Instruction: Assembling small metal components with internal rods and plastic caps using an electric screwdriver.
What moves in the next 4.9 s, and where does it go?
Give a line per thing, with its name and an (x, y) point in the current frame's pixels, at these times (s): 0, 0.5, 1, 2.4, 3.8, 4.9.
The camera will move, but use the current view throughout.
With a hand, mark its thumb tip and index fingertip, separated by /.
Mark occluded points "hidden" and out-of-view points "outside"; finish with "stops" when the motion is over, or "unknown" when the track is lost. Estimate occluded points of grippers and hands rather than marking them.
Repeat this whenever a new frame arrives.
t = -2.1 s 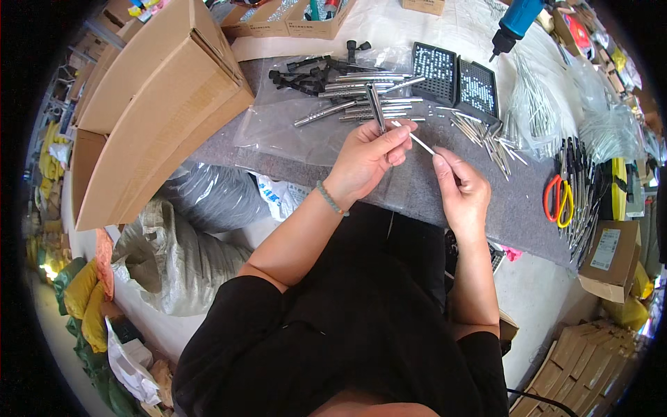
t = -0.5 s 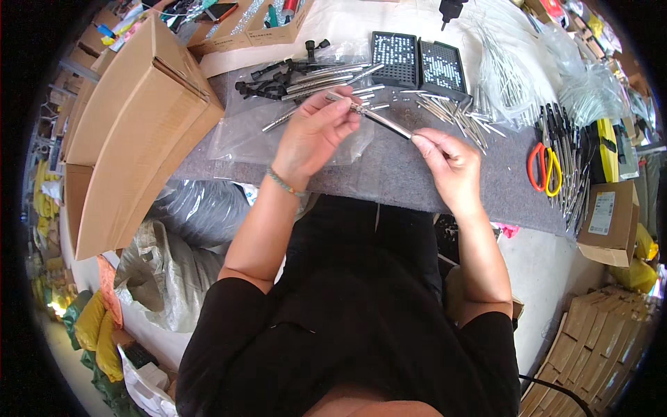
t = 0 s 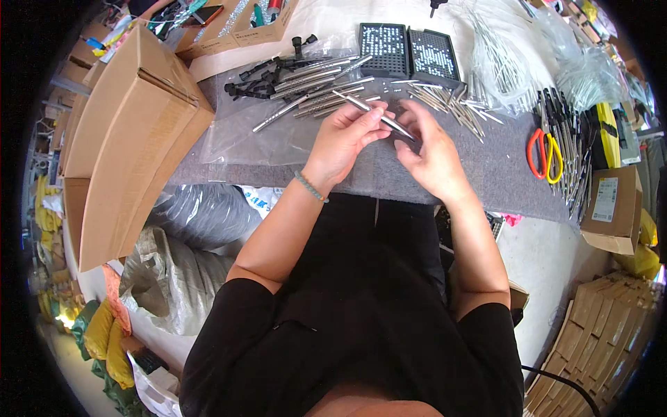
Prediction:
perforated steel tube: (380, 116) (391, 119) (405, 123) (374, 123) (369, 132) (370, 133)
thin flat metal rod: (342, 96) (337, 96) (358, 93) (321, 110) (319, 101) (313, 124)
left hand: (371, 111)/(384, 106) (367, 105)/(380, 105) (353, 91)/(371, 85) (366, 116)/(377, 118) (368, 123)/(369, 131) (370, 134)/(377, 121)
right hand: (401, 145)/(408, 106) (428, 153)/(429, 139) (421, 146)/(424, 141) (409, 153)/(415, 139) (405, 167)/(411, 148) (408, 154)/(410, 138)

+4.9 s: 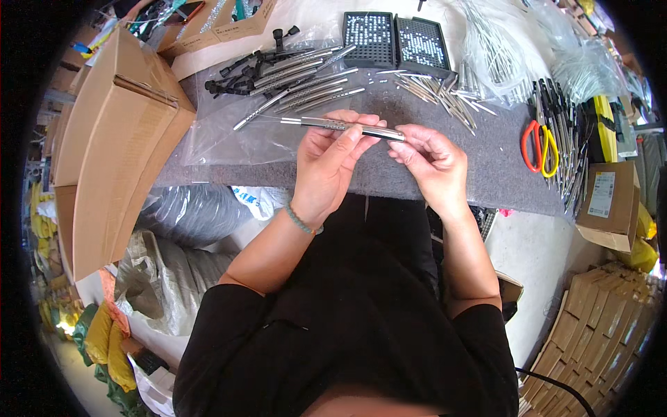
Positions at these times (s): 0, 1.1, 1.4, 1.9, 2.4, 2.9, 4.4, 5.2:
perforated steel tube: (352, 127) (402, 122) (399, 120) (394, 115) (391, 116) (394, 114) (401, 115) (410, 116)
thin flat metal rod: (292, 121) (317, 111) (321, 110) (315, 115) (312, 118) (315, 116) hidden hidden
left hand: (352, 129)/(360, 115) (392, 129)/(396, 118) (392, 126)/(393, 116) (388, 121)/(389, 113) (384, 124)/(386, 116) (387, 120)/(390, 112) (386, 119)/(400, 110) (391, 122)/(406, 113)
right hand: (394, 149)/(396, 131) (410, 132)/(410, 124) (409, 131)/(412, 119) (403, 124)/(407, 115) (407, 125)/(408, 114) (430, 72)/(434, 73) (415, 124)/(415, 108) (449, 117)/(448, 106)

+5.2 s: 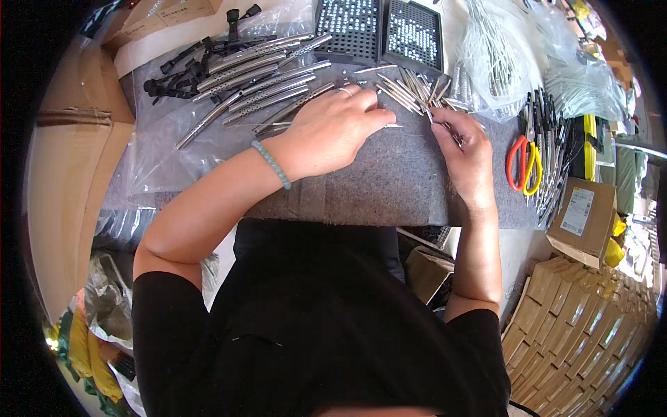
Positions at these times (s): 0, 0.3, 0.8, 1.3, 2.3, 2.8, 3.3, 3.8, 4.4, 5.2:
perforated steel tube: (390, 125) (390, 115) (395, 110) (394, 127) (395, 126) (396, 127) (396, 127) (396, 122) (392, 122) (390, 122)
blue electric screwdriver: hidden hidden hidden outside (503, 0) outside outside (524, 44) (494, 65) (486, 55)
left hand: (367, 132)/(385, 122) (374, 116)/(390, 109) (368, 117)/(388, 106) (368, 128)/(389, 119) (364, 132)/(390, 121) (365, 132)/(388, 121) (364, 132)/(388, 122) (377, 125)/(392, 118) (376, 124)/(383, 118) (374, 125)/(382, 117)
right hand: (435, 130)/(436, 116) (444, 133)/(444, 121) (412, 117)/(414, 102) unknown

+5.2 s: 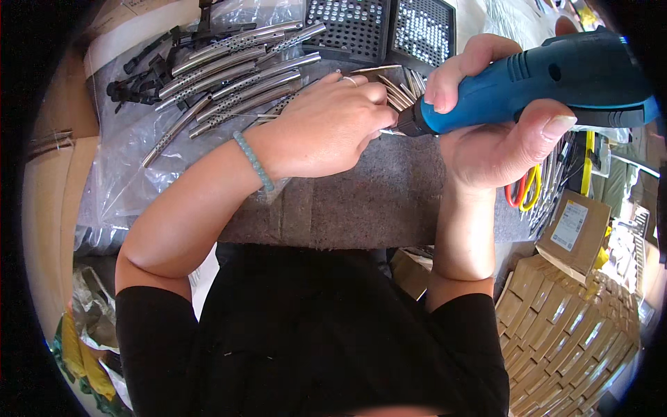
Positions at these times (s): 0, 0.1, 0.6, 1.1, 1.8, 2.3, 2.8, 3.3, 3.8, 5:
perforated steel tube: (388, 131) (387, 131) (387, 132) (385, 127) (394, 134) (393, 136) (387, 116) (387, 119) (384, 118) (313, 149)
blue electric screwdriver: (532, 89) (530, 85) (535, 94) (540, 92) hidden outside (557, 73) (536, 84) (529, 81) hidden
left hand: (369, 133)/(379, 124) (369, 133)/(379, 123) (369, 136)/(378, 126) (370, 125)/(374, 124) (363, 142)/(387, 129) (365, 143)/(385, 133) (369, 126)/(373, 112) (371, 127)/(373, 116) (370, 129)/(374, 116) (421, 336)/(402, 323)
right hand: (593, 174)/(554, 22) (580, 142)/(507, 9) (578, 197)/(490, 52) (581, 163)/(460, 29) unknown

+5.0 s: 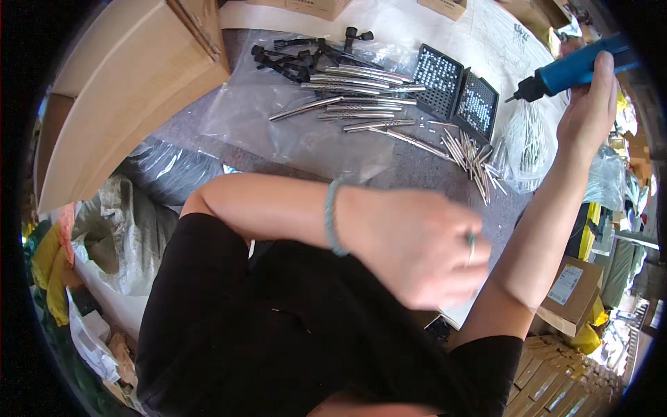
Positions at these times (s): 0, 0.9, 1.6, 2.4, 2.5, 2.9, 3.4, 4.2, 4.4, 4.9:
perforated steel tube: (419, 144) (417, 141) (431, 160) (425, 210) (426, 208) (426, 203) (428, 200) (417, 187) (415, 185) (410, 181)
thin flat metal rod: (379, 130) (404, 122) (408, 147) (411, 182) (413, 183) hidden hidden hidden hidden hidden
blue electric screwdriver: (578, 67) (578, 87) stops
black plastic cap with long stem: hidden (281, 61) (386, 115) (371, 128) (375, 133) (388, 147) (394, 145) (390, 144) (389, 141) (386, 140)
left hand: (452, 286)/(444, 266) (256, 68)/(261, 68) (346, 121)/(363, 109) (354, 130)/(379, 128) (360, 135)/(383, 131) (388, 161)/(406, 154) (404, 173)/(412, 160) (393, 160)/(412, 163) (392, 160)/(411, 163) (390, 167)/(406, 166)
right hand: (600, 58)/(590, 51) (415, 131)/(415, 123) (395, 139)/(397, 125) (413, 199)/(413, 188) (414, 197)/(414, 187) (405, 197)/(419, 173) (408, 189)/(428, 164) (406, 189)/(401, 179) (401, 187)/(396, 178) (400, 181)/(392, 173)

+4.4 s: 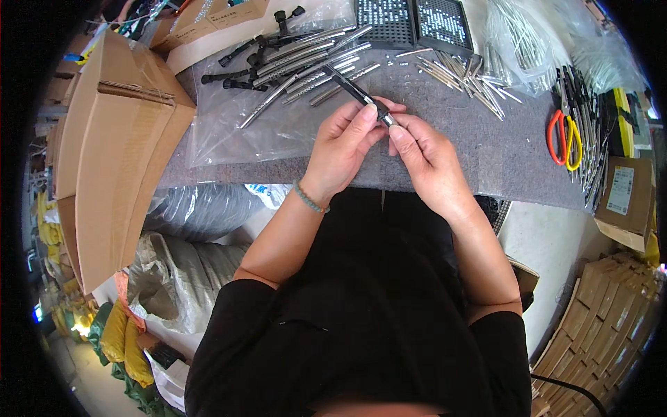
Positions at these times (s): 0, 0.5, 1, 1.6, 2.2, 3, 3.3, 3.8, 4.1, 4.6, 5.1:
perforated steel tube: (391, 122) (384, 122) (384, 123) (383, 119) (384, 119) (394, 123) (442, 117) (602, 154) hidden hidden hidden
black plastic cap with long stem: (356, 92) (354, 93) (344, 96) (342, 92) (344, 92) (354, 91) (423, 99) (604, 136) hidden hidden hidden
black plastic cap with long stem: hidden hidden hidden hidden hidden hidden hidden hidden hidden (260, 51) (281, 100)
left hand: (367, 109)/(391, 104) (370, 117)/(389, 111) (360, 114)/(385, 105) (356, 110)/(379, 99) (358, 110)/(381, 98) (372, 114)/(394, 107) (361, 118)/(385, 109) (422, 202)/(428, 182) (313, 145)/(309, 125) (265, 57)/(256, 54) (277, 108)/(269, 96)
right hand: (391, 133)/(386, 126) (387, 128)/(378, 123) (380, 133)/(388, 116) (379, 127)/(385, 111) (381, 134)/(384, 119) (394, 135)/(405, 129) (442, 134)/(449, 115) (589, 161)/(596, 159) (607, 155)/(617, 154) (316, 70)/(302, 48) (281, 71)/(275, 77)

